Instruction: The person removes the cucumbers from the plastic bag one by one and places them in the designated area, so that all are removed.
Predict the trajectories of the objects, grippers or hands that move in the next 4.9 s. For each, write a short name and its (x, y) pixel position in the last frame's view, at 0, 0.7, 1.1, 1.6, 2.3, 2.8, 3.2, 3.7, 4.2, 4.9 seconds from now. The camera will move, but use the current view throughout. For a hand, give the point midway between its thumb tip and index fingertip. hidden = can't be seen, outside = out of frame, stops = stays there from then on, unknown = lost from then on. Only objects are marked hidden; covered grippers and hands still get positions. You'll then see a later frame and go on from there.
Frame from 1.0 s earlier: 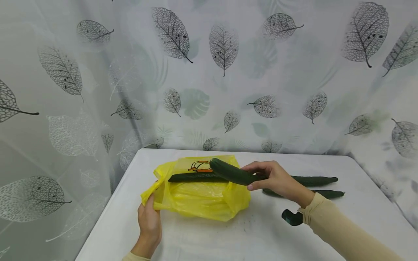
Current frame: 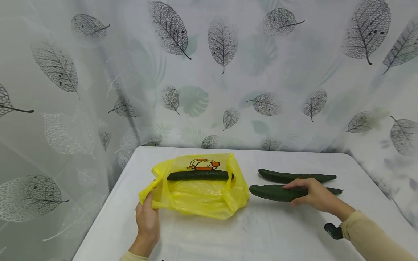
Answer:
thick dark green cucumber: (289, 194) (302, 200) stops
right hand: (288, 196) (300, 204) (302, 205) (302, 204) (302, 202) (299, 198) (283, 188) (252, 176) (218, 181) (192, 178)

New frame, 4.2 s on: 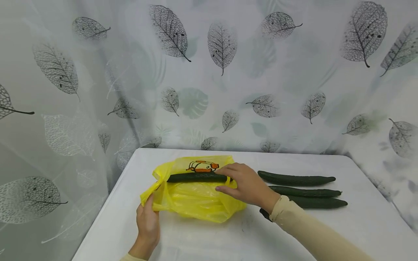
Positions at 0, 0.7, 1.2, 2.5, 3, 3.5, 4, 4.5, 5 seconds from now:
short dark green cucumber: (200, 177) (200, 177) (200, 176) (200, 178) (200, 181) (200, 182) (201, 181) (198, 179) (196, 184)
right hand: (217, 182) (191, 179) (191, 177) (198, 179) (199, 183) (200, 182) (204, 182) (207, 180) (207, 183)

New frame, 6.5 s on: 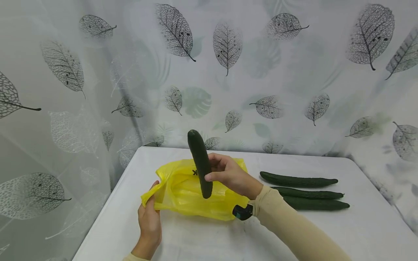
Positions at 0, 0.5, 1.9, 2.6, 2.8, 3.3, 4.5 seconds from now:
short dark green cucumber: (201, 164) (208, 162) (269, 195) (284, 208) (290, 210) (298, 213) (300, 215)
yellow plastic bag: (195, 191) (197, 191) (201, 190) (203, 189) (204, 189) hidden (204, 188)
right hand: (202, 171) (212, 168) (278, 197) (295, 210) (300, 211) (309, 215) (312, 218)

